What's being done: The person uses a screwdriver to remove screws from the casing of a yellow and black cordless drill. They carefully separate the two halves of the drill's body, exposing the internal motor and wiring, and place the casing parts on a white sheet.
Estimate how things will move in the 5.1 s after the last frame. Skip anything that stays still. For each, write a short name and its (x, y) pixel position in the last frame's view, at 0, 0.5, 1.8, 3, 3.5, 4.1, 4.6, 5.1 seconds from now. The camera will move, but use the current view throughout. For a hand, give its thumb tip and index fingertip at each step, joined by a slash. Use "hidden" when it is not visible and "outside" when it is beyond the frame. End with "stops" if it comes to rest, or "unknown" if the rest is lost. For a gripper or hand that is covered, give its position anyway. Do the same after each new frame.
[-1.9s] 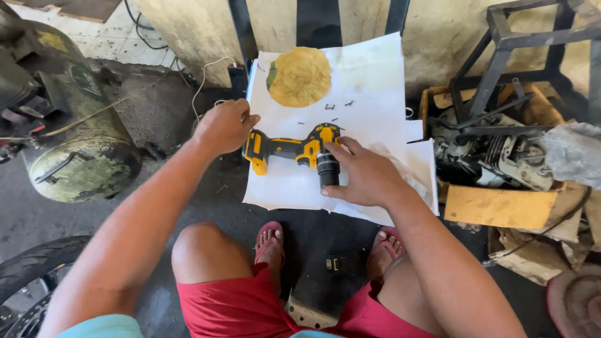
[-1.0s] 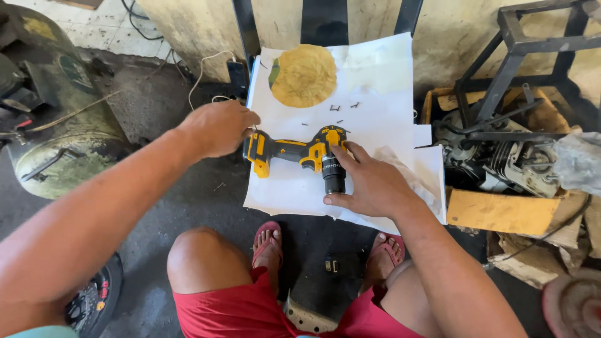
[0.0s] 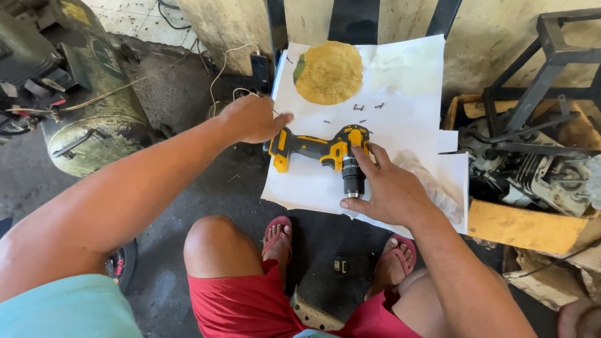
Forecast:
left hand: (288, 116)/(269, 115) (283, 118)/(268, 128) (284, 120)/(269, 129) (284, 118)/(288, 109) (288, 119)/(282, 117) (275, 123)/(284, 118) (277, 122)/(280, 119) (285, 137)/(279, 125)
right hand: (346, 203)/(354, 148) (342, 203)/(353, 147) (341, 200)/(353, 146) (340, 206)/(354, 146) (368, 138)/(372, 122) (269, 110)/(270, 111) (280, 118)/(276, 107) (275, 118)/(264, 114)

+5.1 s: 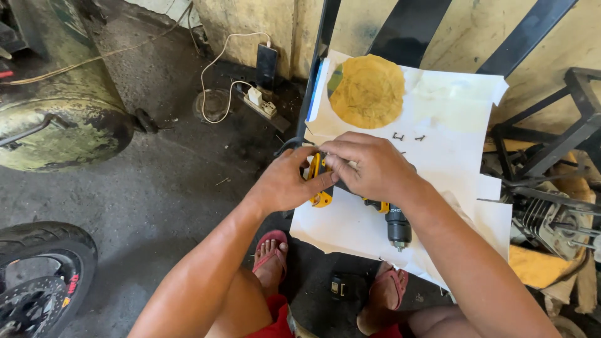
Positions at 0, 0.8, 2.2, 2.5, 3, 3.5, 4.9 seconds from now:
yellow and black cordless drill: (366, 195) (355, 191) (366, 184) (370, 178) (370, 180) (361, 188) (365, 190)
thin metal screwdriver key: (324, 155) (345, 153) (325, 149) (321, 141) hidden hidden (333, 215)
left hand: (337, 175)/(318, 152) (333, 193)/(317, 152) (324, 169)/(311, 145) (327, 154)/(327, 150) (325, 154)/(329, 138) (320, 154)/(322, 152) (315, 212)/(329, 159)
right hand: (332, 154)/(317, 147) (345, 159)/(337, 149) (326, 148)/(323, 140) (331, 141)/(325, 139) (329, 146)/(322, 149) (325, 150)/(323, 145) (342, 223)/(343, 219)

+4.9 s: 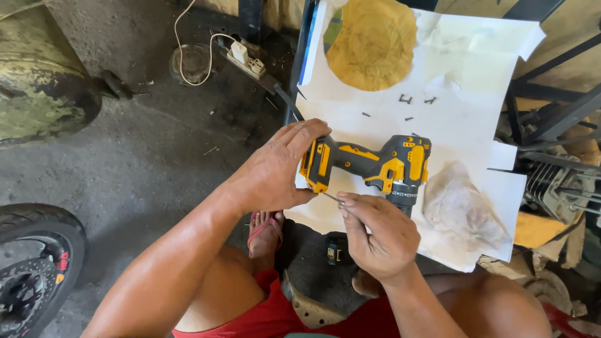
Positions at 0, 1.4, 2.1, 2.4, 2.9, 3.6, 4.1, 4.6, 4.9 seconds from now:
yellow and black cordless drill: (368, 163) (372, 168) (384, 173) (374, 171) (377, 175) (373, 176) (373, 174) (416, 165) (410, 181)
thin metal screwdriver key: (334, 198) (320, 194) (381, 166) (402, 157) (431, 144) (428, 141) (412, 155) (390, 174) (439, 153)
left hand: (312, 191)/(329, 130) (318, 191)/(319, 183) (321, 189)/(328, 181) (327, 191)/(322, 180) (322, 190)/(326, 185) (327, 194)/(323, 190) (336, 186)/(322, 177) (377, 169)/(382, 164) (430, 174)/(432, 155)
right hand: (344, 206)/(346, 203) (329, 193)/(318, 188) (346, 198)/(329, 190) (405, 169)/(397, 158) (433, 147)/(427, 140) (425, 149)/(425, 141) (436, 113)/(439, 108) (399, 180)/(403, 164) (450, 154)/(442, 153)

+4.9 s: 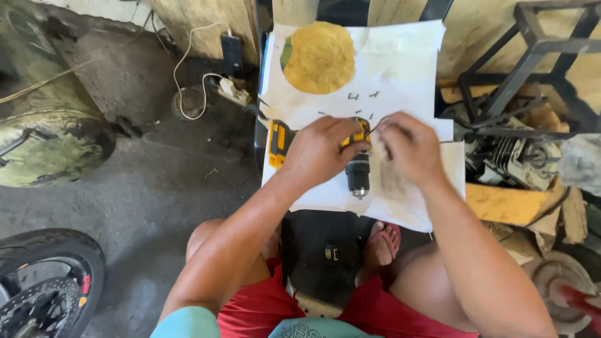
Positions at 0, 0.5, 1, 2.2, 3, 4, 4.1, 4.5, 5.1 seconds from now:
yellow and black cordless drill: (338, 146) (323, 144) (322, 143) (329, 147) (387, 98) (354, 144) (352, 147) (417, 94) (407, 113)
thin metal screwdriver key: (375, 129) (397, 180) hidden hidden hidden hidden hidden (391, 166) (391, 166)
left hand: (365, 144)/(361, 127) (354, 204)/(364, 188) (370, 206)/(372, 198) (346, 103)/(340, 94) (348, 108)/(320, 67) (305, 96)/(304, 101) (305, 98)/(304, 104) (296, 81)/(310, 83) (303, 92)/(341, 84)
right hand: (382, 127)/(377, 128) (396, 184)/(384, 171) (405, 242)/(396, 239) (392, 150)/(397, 141) (394, 131)/(425, 111) (394, 163)/(365, 160) (394, 164)/(362, 161) (423, 134)/(452, 113) (412, 157)/(431, 130)

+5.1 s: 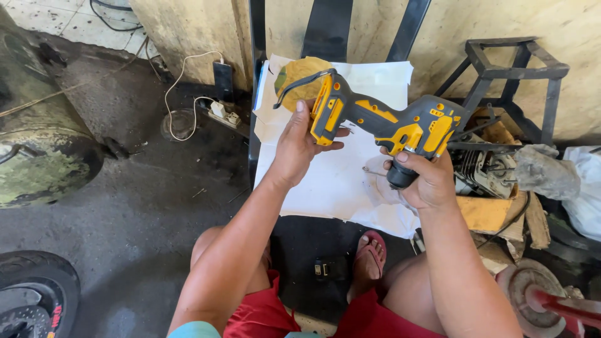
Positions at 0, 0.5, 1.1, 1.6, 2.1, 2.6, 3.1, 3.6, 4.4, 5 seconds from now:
yellow and black cordless drill: (387, 122) (373, 125) (341, 124) (345, 124) (301, 116) (295, 114) (307, 123) (317, 132) (313, 145) (330, 177)
thin metal screwdriver key: (375, 173) (375, 173) (375, 173) (375, 173) (375, 173) (384, 157) (399, 132) (391, 134) (377, 126) (390, 146)
left hand: (299, 102)/(331, 98) (293, 105)/(319, 103) (272, 101)/(300, 105) (255, 97)/(297, 99) (330, 108)/(315, 103) (339, 112)/(321, 101) (334, 122)/(316, 116) (356, 128)/(346, 126) (351, 139)/(332, 123) (353, 151)/(354, 154)
right hand: (394, 160)/(408, 136) (382, 160)/(394, 138) (443, 123)/(379, 120) (412, 135)/(377, 122) (398, 152)/(397, 149) (372, 175)/(362, 166) (403, 139)/(411, 142) (385, 132)/(386, 138) (387, 128)/(381, 132) (401, 141)/(387, 182)

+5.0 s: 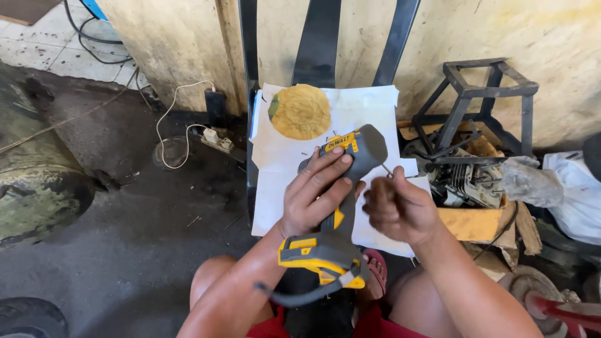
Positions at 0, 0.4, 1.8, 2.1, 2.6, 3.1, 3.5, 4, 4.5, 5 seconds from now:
yellow and black cordless drill: (333, 207) (339, 205) (329, 208) (339, 184) (319, 151) (321, 163) (319, 160) (317, 162) (319, 167) (320, 167)
thin metal screwdriver key: (388, 171) (387, 184) (374, 194) (381, 164) (372, 141) (366, 153) (355, 151) (347, 152) (351, 150) hidden
left hand: (355, 181)/(357, 184) (357, 186)/(355, 194) (349, 193)/(349, 198) (360, 169)/(355, 165) (352, 147)/(339, 138) (338, 151)/(324, 158) (343, 156)/(325, 160) (331, 158)/(303, 171) (351, 150)/(353, 146) (359, 154)/(342, 160)
right hand: (397, 165)/(387, 206) (391, 180)/(394, 203) (371, 198)/(374, 199) (392, 157)/(373, 168) (375, 141)/(384, 144) (362, 151)/(356, 142) (358, 152)/(358, 148) (354, 148)/(349, 147) (350, 157)/(349, 154) (349, 159)/(349, 153)

